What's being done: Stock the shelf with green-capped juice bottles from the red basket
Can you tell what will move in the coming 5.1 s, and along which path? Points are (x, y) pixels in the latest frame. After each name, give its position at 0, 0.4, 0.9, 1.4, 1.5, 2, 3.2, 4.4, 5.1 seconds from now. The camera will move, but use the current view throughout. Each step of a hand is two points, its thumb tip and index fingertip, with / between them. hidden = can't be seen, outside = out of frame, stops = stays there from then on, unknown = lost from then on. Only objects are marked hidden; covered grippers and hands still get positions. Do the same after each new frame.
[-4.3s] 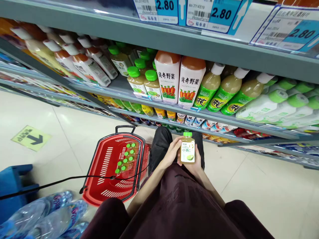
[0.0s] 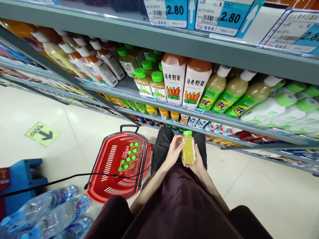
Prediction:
green-capped juice bottle: (188, 148) (185, 146) (183, 146) (184, 148) (183, 148) (152, 133) (126, 74) (123, 71) (122, 71)
left hand: (185, 142)/(184, 139) (181, 138)/(183, 136) (168, 134)/(179, 135) (177, 140)/(180, 137) (179, 140)/(178, 139) (159, 130)/(150, 129) (128, 67)/(115, 56) (127, 78)/(122, 67) (156, 143)/(156, 142)
right hand: (194, 144)/(185, 150) (179, 154)/(184, 143) (187, 150)/(190, 147) (186, 152)/(192, 149) (183, 153)/(191, 148) (184, 152)/(184, 150) (191, 150)/(191, 150) stops

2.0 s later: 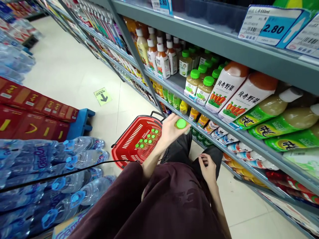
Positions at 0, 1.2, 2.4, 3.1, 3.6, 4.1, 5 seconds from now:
green-capped juice bottle: (182, 126) (180, 71) (179, 67) stops
left hand: (191, 126)/(183, 123) (187, 65)/(180, 55) (180, 74)/(180, 65) (175, 137)/(175, 137) unknown

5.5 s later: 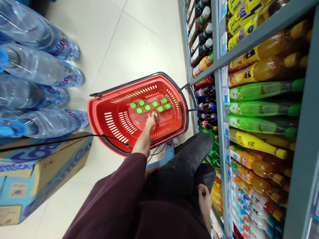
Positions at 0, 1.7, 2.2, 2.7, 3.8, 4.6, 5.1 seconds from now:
green-capped juice bottle: (155, 117) hidden (200, 177) (208, 205) (211, 198) (211, 202) (215, 204)
right hand: (200, 187)/(199, 186) (210, 207)/(207, 197) (208, 201)/(206, 194) (195, 198)/(202, 190) (208, 203)/(206, 189) (213, 207)/(206, 192) (215, 209)/(210, 199)

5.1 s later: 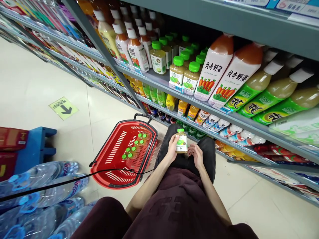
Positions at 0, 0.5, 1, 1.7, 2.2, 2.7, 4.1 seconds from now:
green-capped juice bottle: (181, 141) (174, 143) (169, 143) (180, 141) (184, 143) (191, 144) (190, 149)
left hand: (179, 136)/(179, 136) (176, 136)/(182, 135) (173, 138)/(177, 134) (175, 141)/(182, 137) (183, 148)/(182, 134) (187, 146)/(186, 137) (185, 140)/(183, 143)
right hand: (195, 146)/(190, 146) (192, 147)/(188, 147) (192, 147)/(187, 147) (192, 148)/(188, 147) (190, 151)/(188, 145) (199, 145)/(191, 145) (197, 146)/(191, 147)

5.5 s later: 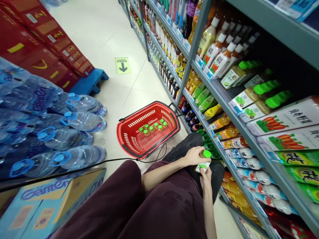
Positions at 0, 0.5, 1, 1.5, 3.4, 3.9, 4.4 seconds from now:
green-capped juice bottle: (204, 161) (203, 161) (208, 151) (246, 91) hidden hidden hidden
left hand: (211, 161)/(205, 154) (208, 161)/(203, 156) (210, 149)/(209, 144) (243, 93)/(239, 83) unknown
right hand: (200, 168)/(202, 161) (197, 165)/(202, 158) (200, 163)/(203, 157) (200, 163)/(202, 157) (204, 159)/(204, 157) stops

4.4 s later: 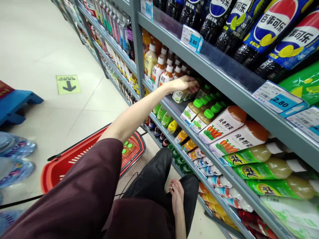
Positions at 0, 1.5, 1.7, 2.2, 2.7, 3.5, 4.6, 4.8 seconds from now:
green-capped juice bottle: (101, 167) (101, 167) (101, 167) (102, 167) (99, 179) (145, 160) (176, 175) (177, 175)
left hand: (196, 85)/(199, 89) (94, 169)/(97, 160) (99, 166)/(103, 161) (103, 173)/(107, 167) (106, 179)/(107, 176) (143, 163)/(149, 159) (175, 168)/(175, 162) (175, 168)/(175, 162)
right hand: (173, 184)/(173, 180) (162, 186)/(165, 184) (160, 184)/(163, 183) (158, 182)/(162, 181) (159, 183)/(162, 181) (163, 190)/(168, 180) (177, 181)/(169, 179) (179, 181)/(168, 181)

